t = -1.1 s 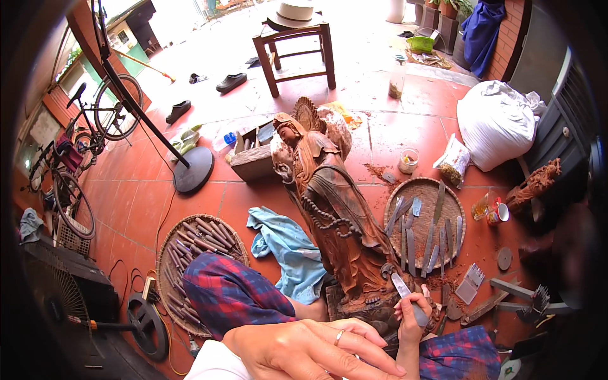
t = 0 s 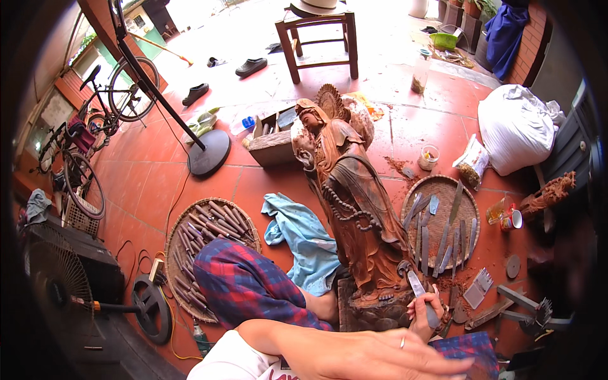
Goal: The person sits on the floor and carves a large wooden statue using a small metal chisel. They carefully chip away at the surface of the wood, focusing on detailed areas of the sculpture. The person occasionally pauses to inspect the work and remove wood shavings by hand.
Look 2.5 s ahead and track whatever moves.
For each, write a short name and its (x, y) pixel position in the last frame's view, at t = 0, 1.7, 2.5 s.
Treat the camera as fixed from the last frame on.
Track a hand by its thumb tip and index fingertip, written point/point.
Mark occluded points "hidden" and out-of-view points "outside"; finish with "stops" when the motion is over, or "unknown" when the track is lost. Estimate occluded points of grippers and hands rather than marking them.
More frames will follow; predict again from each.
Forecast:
flat metal chisel blade: (423, 298) (404, 306) hidden
left hand: outside (386, 310)/(391, 287) (383, 306)/(391, 285)
right hand: (417, 298)/(415, 302) (393, 305)/(397, 300) (453, 269)/(459, 270)

